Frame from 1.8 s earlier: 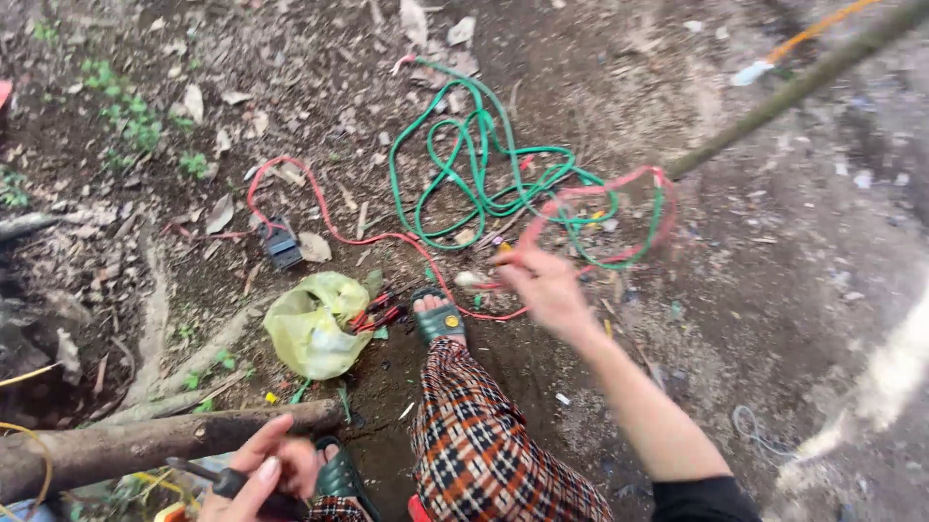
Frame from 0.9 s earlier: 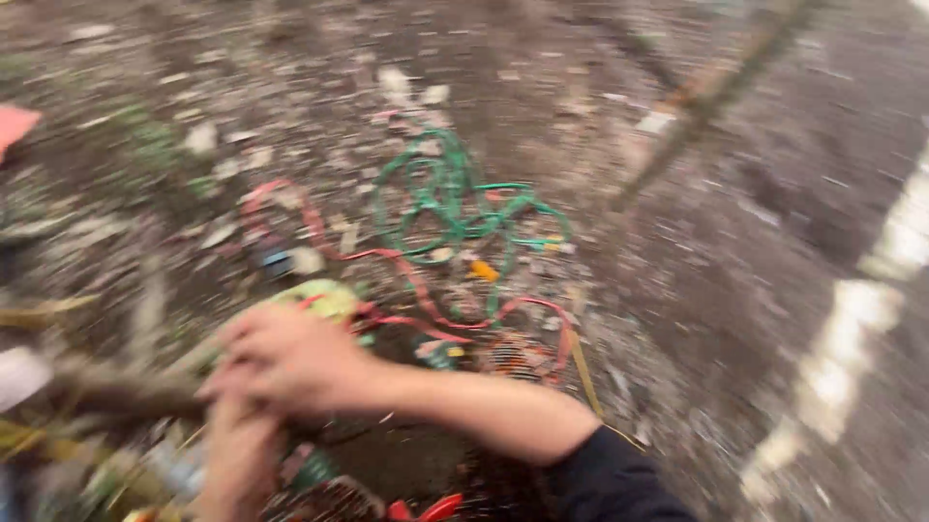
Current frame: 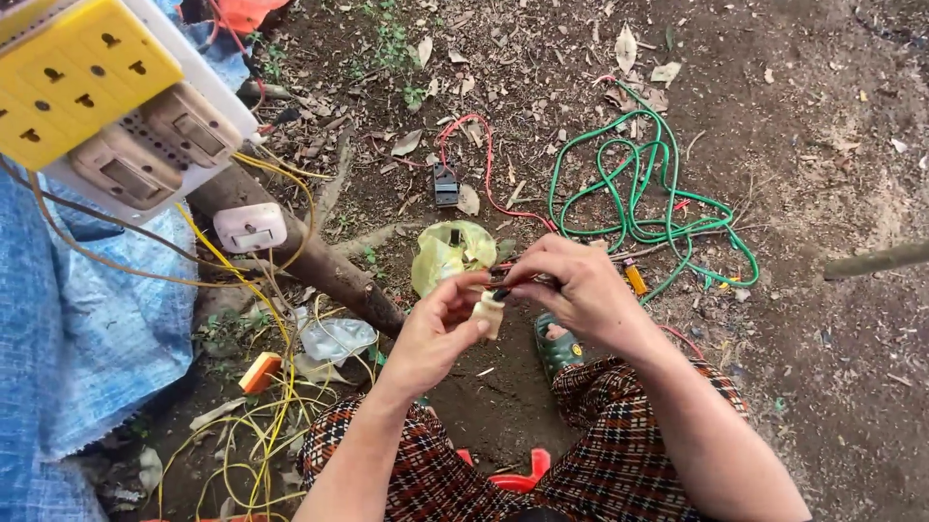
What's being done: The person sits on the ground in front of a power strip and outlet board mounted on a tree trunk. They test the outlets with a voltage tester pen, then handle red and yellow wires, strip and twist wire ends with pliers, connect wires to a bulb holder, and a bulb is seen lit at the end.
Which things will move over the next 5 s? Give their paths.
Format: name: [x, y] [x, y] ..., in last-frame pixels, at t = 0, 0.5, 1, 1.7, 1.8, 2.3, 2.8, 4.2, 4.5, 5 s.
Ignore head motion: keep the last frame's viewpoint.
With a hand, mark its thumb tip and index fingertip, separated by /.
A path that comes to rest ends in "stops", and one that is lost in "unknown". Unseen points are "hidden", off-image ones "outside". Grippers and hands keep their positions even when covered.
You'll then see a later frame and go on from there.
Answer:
red cable with white plug: [549, 223] [555, 230] [547, 236] [539, 234] [538, 234] [533, 235] [535, 235] [538, 235] [536, 235] [530, 236]
black tester screwdriver: [537, 278] [542, 291] [541, 298] [536, 307] [535, 306] [532, 299] [529, 305] [537, 298] [538, 303] [579, 276]
left hand: [487, 328]/[490, 277] [479, 308]/[491, 285] [486, 318]/[492, 289] [491, 323]/[494, 299] [490, 323]/[495, 300] [495, 322]/[501, 304] [504, 316]/[500, 312] [494, 311]/[492, 310] [467, 306]/[463, 301] [477, 316]/[475, 310]
right hand: [515, 285]/[505, 282] [512, 292]/[505, 283] [510, 288]/[495, 285] [505, 302]/[504, 302] [504, 300]/[507, 301] [508, 293]/[515, 297] [505, 302]/[512, 306] [510, 302]/[512, 313] [494, 313]/[487, 284] [495, 313]/[482, 305]

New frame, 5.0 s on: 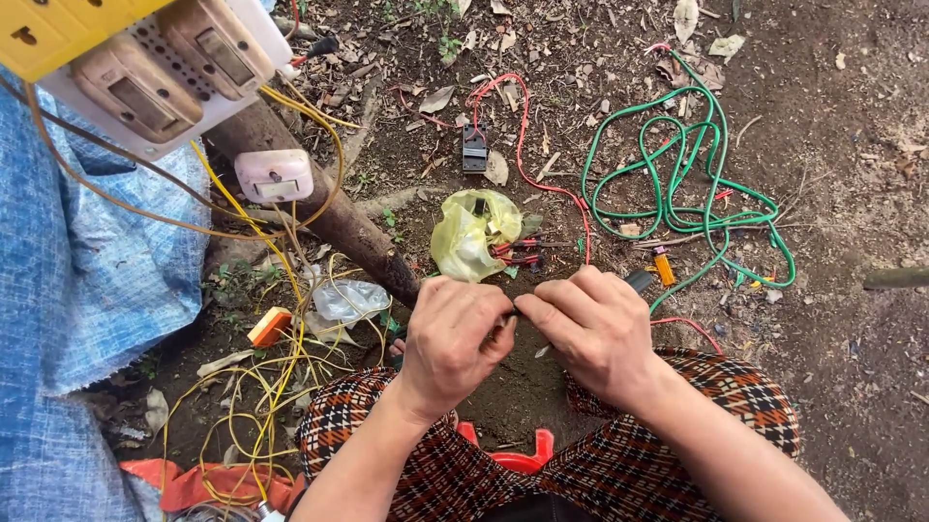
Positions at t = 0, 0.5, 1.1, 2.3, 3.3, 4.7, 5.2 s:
red cable with white plug: [586, 232] [593, 233] [593, 236] [590, 236] [604, 275] [603, 239] [599, 223]
black tester screwdriver: [634, 283] [626, 284] [618, 284] [605, 312] [742, 279] [619, 309] [619, 294]
left hand: [517, 311]/[516, 304] [507, 317]/[506, 308] [512, 334]/[507, 333] [502, 311]/[484, 250] [456, 277]/[451, 234] [408, 267]/[414, 240] [418, 253]/[428, 243]
right hand: [536, 309]/[521, 299] [531, 311]/[526, 295] [531, 325]/[538, 329] [555, 290]/[555, 284] [691, 261]/[694, 251] [617, 312]/[616, 312] [615, 303]/[620, 313]

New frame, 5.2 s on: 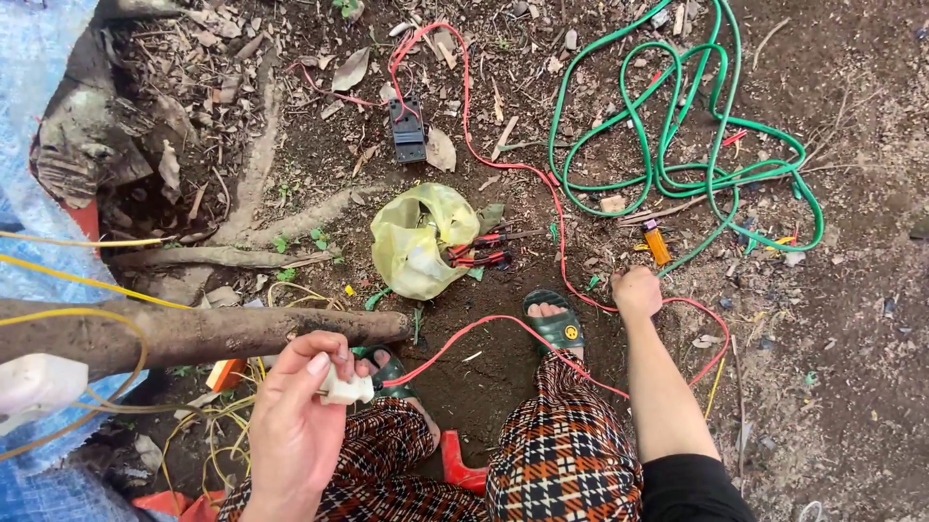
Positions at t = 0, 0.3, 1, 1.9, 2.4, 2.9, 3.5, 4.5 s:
red cable with white plug: [565, 276] [559, 292] [479, 312] [501, 376] [496, 383] [500, 369] [510, 403] [507, 382]
black tester screwdriver: [621, 270] [620, 262] [526, 423] [503, 432] [526, 466] [524, 457] [506, 453] [548, 430]
short red wire piece: hidden [608, 258] [447, 380] [419, 386] [440, 437] [448, 441] [414, 419] [447, 421]
left hand: [324, 362]/[336, 343] [346, 343]/[360, 313] [452, 394]/[470, 387] [416, 393]/[431, 376] [458, 459]/[460, 444] [473, 469]/[474, 459] [418, 426]/[417, 408] [433, 442]/[420, 437]
right hand: [618, 275]/[624, 285] [609, 274]/[614, 254] [472, 383]/[449, 390] [450, 433]/[442, 431] [449, 451]/[445, 431] [459, 446]/[457, 439] [446, 436]/[446, 461] [486, 416]/[474, 411]

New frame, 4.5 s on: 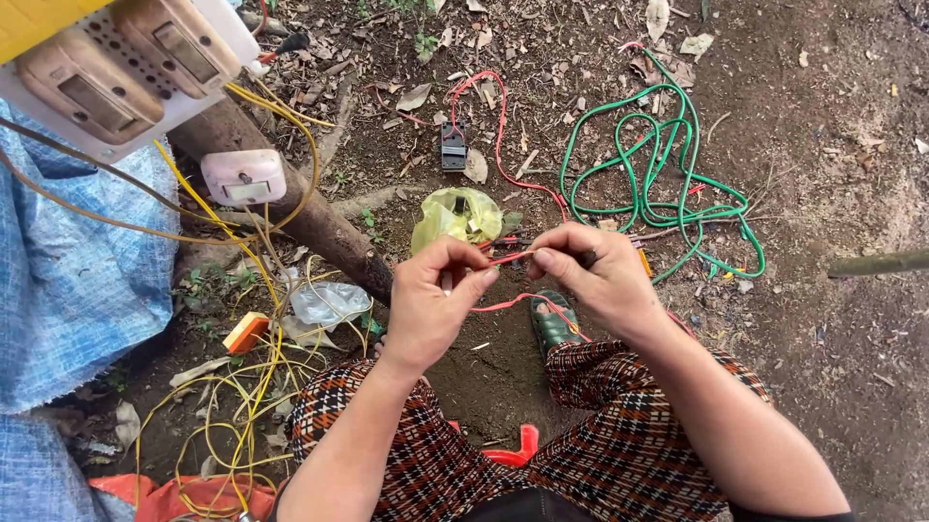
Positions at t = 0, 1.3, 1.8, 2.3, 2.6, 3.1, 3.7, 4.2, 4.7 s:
red cable with white plug: [562, 210] [583, 286] [557, 213] [539, 191] [533, 207] [501, 311] [535, 240] [541, 242] [543, 241]
black tester screwdriver: [585, 261] [530, 205] [459, 287] stops
red-handled pliers: [501, 245] [501, 245] [489, 251] [493, 254] [484, 243] [521, 178] [549, 244] [510, 295] [510, 297]
short red wire piece: [509, 258] [463, 248] [438, 255] [428, 248] [412, 219] [459, 228] [457, 273] [447, 266] [451, 264]
left hand: [497, 276]/[488, 269] [457, 263]/[464, 265] [434, 272]/[442, 269] [424, 262]/[431, 261] [408, 233]/[416, 232] [457, 240]/[464, 238] [455, 284]/[463, 281] [440, 271]/[446, 268] [446, 270]/[449, 267]
right hand: [540, 252]/[528, 256] [511, 211]/[505, 210] [495, 265]/[498, 266] [497, 283]/[505, 273] [497, 265]/[503, 269] [535, 244]/[522, 169] [572, 325]/[550, 299] [552, 340]/[526, 324] [549, 340]/[523, 321]

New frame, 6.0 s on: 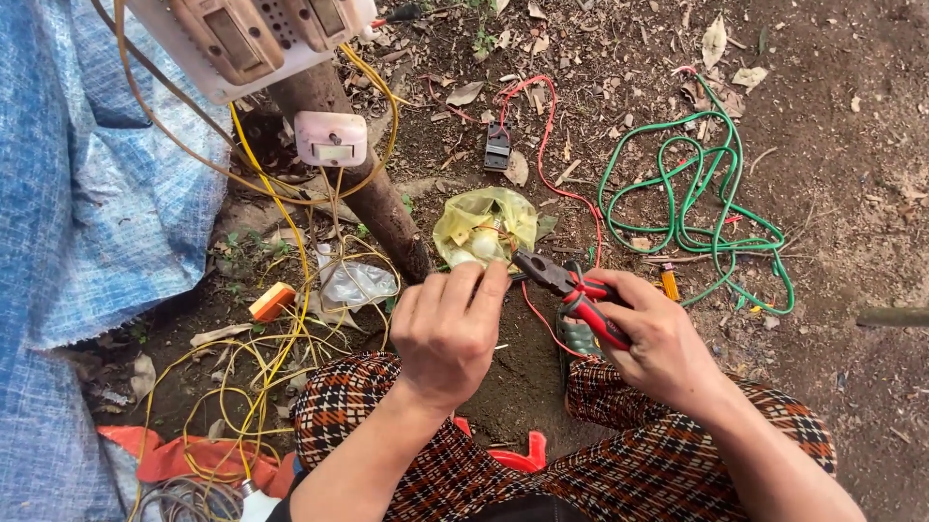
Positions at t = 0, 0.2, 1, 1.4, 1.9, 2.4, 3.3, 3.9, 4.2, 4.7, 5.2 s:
red cable with white plug: [599, 246] [598, 248] [590, 241] [591, 242] [587, 241] [584, 242] [584, 243] [587, 242] [588, 243] [581, 243] [580, 241]
red-handled pliers: [572, 293] [570, 301] [564, 294] [565, 294] [566, 295] [567, 296] [574, 296] [577, 294] [576, 305] [588, 303] [588, 295]
short red wire piece: [509, 265] [506, 284] [500, 273] [500, 273] [500, 272] [498, 273] [501, 279] [504, 275] [506, 280] [509, 298] [501, 274]
left hand: [502, 273]/[500, 264] [496, 291]/[512, 302] [491, 283]/[509, 287] [492, 280]/[501, 276] [491, 282]/[502, 280] [487, 277]/[492, 279] [490, 276]/[501, 293] [496, 273]/[496, 270] [493, 283]/[493, 283] [497, 299]/[507, 317] [492, 289]/[512, 288]
right hand: [596, 321]/[578, 318] [601, 325]/[583, 324] [577, 326]/[554, 294] [577, 320]/[560, 300] [577, 326]/[558, 299] [579, 325]/[558, 302] [602, 309]/[591, 304] [596, 314]/[583, 311] [603, 331]/[583, 332] [618, 306]/[606, 304] [594, 314]/[578, 303]

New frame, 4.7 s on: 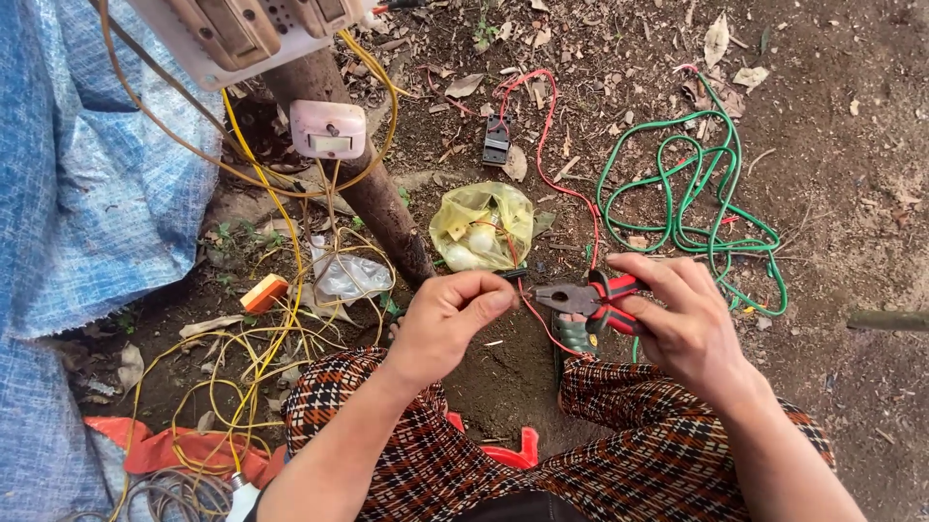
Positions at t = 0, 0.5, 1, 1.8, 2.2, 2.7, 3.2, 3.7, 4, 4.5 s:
red cable with white plug: [597, 239] [596, 237] [594, 239] [599, 240] [596, 240] [600, 225] [590, 198] [566, 338] [611, 215] [604, 210]
red-handled pliers: [597, 300] [598, 292] [574, 285] [569, 296] [567, 297] [589, 255] [618, 233] [595, 242] [587, 238] [637, 224]
short red wire piece: [520, 293] [513, 268] [501, 283] [492, 291] [493, 286] [525, 302] [557, 307] [543, 296] [546, 300] [495, 283]
left hand: [508, 293]/[517, 312] [504, 283]/[524, 282] [498, 274]/[509, 272] [492, 269]/[503, 271] [480, 254]/[489, 257] [528, 277]/[536, 277] [551, 296]/[558, 297] [535, 293]/[545, 286] [543, 300]/[552, 298] [495, 259]/[497, 247]
right hand: [627, 305]/[615, 302] [604, 312]/[588, 300] [580, 325]/[566, 296] [585, 321]/[572, 309] [576, 340]/[565, 328] [559, 313]/[556, 289] [567, 300]/[570, 301] [552, 305]/[553, 289] [549, 302]/[549, 301] [582, 289]/[577, 284]

